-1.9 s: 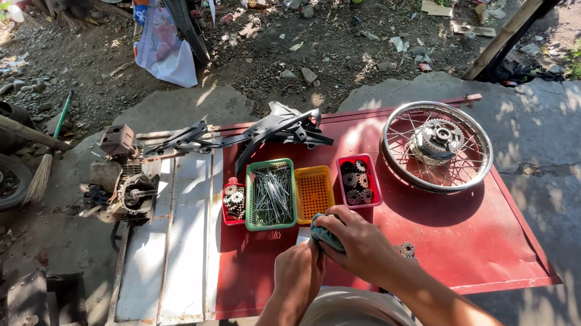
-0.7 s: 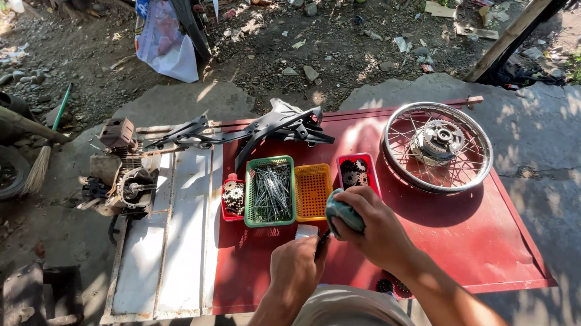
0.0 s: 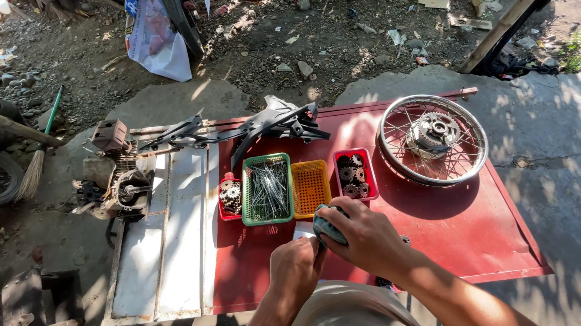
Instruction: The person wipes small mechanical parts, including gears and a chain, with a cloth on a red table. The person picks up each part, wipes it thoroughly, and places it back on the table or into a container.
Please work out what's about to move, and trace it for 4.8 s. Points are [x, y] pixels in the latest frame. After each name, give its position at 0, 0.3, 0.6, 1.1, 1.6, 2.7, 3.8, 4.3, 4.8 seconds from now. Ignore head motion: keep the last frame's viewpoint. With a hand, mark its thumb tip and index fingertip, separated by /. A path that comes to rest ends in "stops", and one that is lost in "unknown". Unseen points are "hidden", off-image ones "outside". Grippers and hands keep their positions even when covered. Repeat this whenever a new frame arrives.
teal cloth: [329, 227] [338, 217] [328, 223] [328, 213] [330, 217] [326, 215] [327, 215] [331, 204] [324, 213]
small dark sprocket: [320, 248] [315, 241] [317, 246] [319, 243] [315, 236] [312, 235] [313, 233] [314, 228] [310, 233]
left hand: [327, 242]/[318, 251] [325, 236]/[313, 247] [326, 240]/[317, 247] [326, 241]/[316, 252] [324, 233]/[327, 228] [313, 239]/[311, 227] [320, 234]/[314, 228] [318, 233]/[310, 232] [313, 240]/[311, 222]
right hand: [324, 236]/[321, 213] [331, 230]/[331, 202] [323, 236]/[321, 208] [331, 228]/[323, 206] [323, 229]/[325, 204] [317, 227]/[320, 198] [322, 229]/[322, 199] [327, 216]/[326, 191] [317, 229]/[316, 202]

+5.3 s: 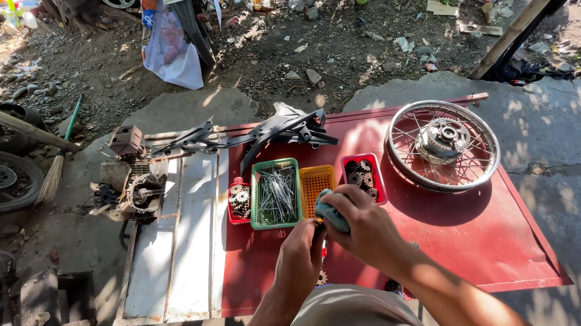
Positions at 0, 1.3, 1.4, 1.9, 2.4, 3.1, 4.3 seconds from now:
left hand: [325, 233]/[324, 227] [326, 233]/[325, 223] [326, 233]/[326, 222] [325, 232]/[322, 229] [322, 230]/[319, 223] [314, 235]/[312, 227] [318, 235]/[312, 231]

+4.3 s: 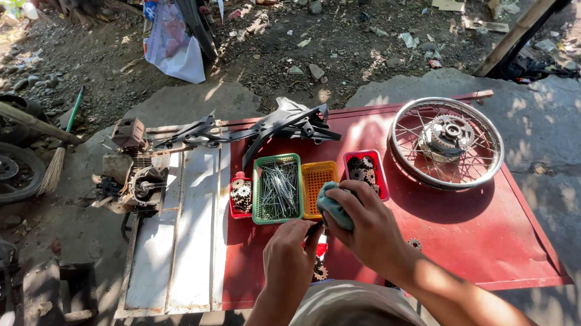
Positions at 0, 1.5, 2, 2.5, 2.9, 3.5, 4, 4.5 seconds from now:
teal cloth: [334, 206] [315, 208] [310, 206] [321, 183] [323, 202] [329, 209] stops
small dark sprocket: [314, 230] [301, 226] [295, 225] [303, 219] [305, 221] [309, 223] [313, 221] [314, 223]
left hand: [319, 231]/[313, 228] [302, 230]/[299, 218] [298, 227]/[294, 218] [303, 223]/[297, 217] [308, 220]/[305, 210] [310, 227]/[309, 215] [311, 229]/[309, 217] [315, 227]/[312, 215]
right hand: [327, 218]/[330, 193] [307, 217]/[310, 194] [301, 218]/[304, 193] [313, 191]/[319, 175] [314, 216]/[320, 188] [321, 229]/[326, 190] [324, 226]/[327, 200] [322, 223]/[329, 196]

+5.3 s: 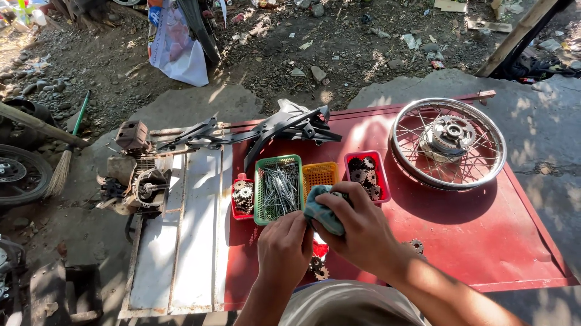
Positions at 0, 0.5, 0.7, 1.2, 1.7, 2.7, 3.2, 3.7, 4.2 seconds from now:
teal cloth: [323, 210] [325, 211] [342, 200] [327, 209] [320, 208] [317, 214] [321, 207] [318, 215] [326, 203]
left hand: [310, 226]/[308, 212] [315, 226]/[312, 220] [316, 224]/[309, 217] [313, 230]/[311, 221] [311, 227]/[308, 224] [305, 230]/[303, 218] [309, 230]/[306, 221] [312, 231]/[310, 223] [311, 225]/[308, 212]
right hand: [316, 224]/[320, 196] [320, 222]/[323, 198] [332, 209]/[338, 184] [319, 222]/[326, 193] [317, 220]/[316, 199] [315, 228]/[312, 203] [314, 222]/[316, 194] [317, 230]/[314, 204] [321, 217]/[322, 191]

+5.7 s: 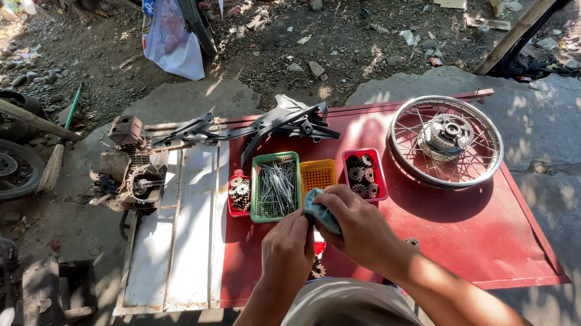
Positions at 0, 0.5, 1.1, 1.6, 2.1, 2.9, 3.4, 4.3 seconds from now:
teal cloth: [320, 211] [326, 208] [322, 212] [335, 204] [332, 207] [318, 213] [325, 207] [322, 206]
left hand: [309, 227]/[307, 219] [313, 229]/[312, 211] [311, 228]/[309, 215] [321, 223]/[319, 212] [314, 223]/[315, 205] [315, 232]/[314, 215] [315, 228]/[314, 218] [291, 210]/[307, 198]
right hand: [319, 229]/[318, 199] [319, 231]/[322, 196] [318, 230]/[317, 199] [335, 214]/[334, 192] [325, 226]/[330, 196] [316, 232]/[315, 203] [320, 221]/[322, 192] [323, 223]/[316, 202]

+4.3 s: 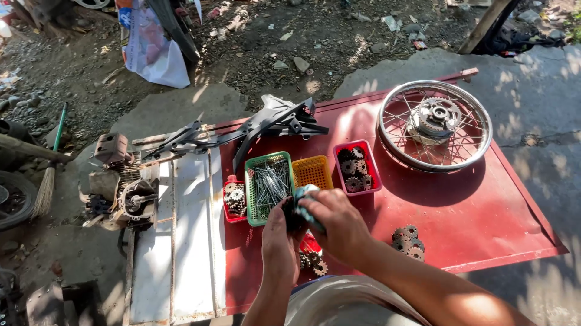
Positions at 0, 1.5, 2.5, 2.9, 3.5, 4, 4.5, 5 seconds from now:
teal cloth: [308, 206] [388, 193] [396, 259] [397, 252] [397, 256] [376, 235] [365, 241] [357, 242]
small dark sprocket: [292, 215] [374, 182] [349, 158] stops
small rusty sprocket: hidden hidden hidden hidden [371, 243] [354, 231] [344, 238] [349, 227]
pile of small sprockets: [408, 244] [408, 244] [408, 244] [431, 185] [419, 202] [378, 202] [364, 214] [364, 214]
left hand: [278, 211]/[294, 198] [378, 185]/[376, 182] [384, 244]/[386, 242] [398, 238]/[395, 238] [368, 237]/[374, 233] [350, 222]/[349, 216] [341, 230]/[342, 225] [344, 227]/[345, 219]
right hand: [310, 222]/[301, 202] [394, 187]/[389, 188] [396, 257]/[399, 253] [395, 252]/[401, 251] [407, 255]/[423, 252] [383, 233]/[389, 225] [372, 240]/[381, 238] [365, 239]/[369, 232]

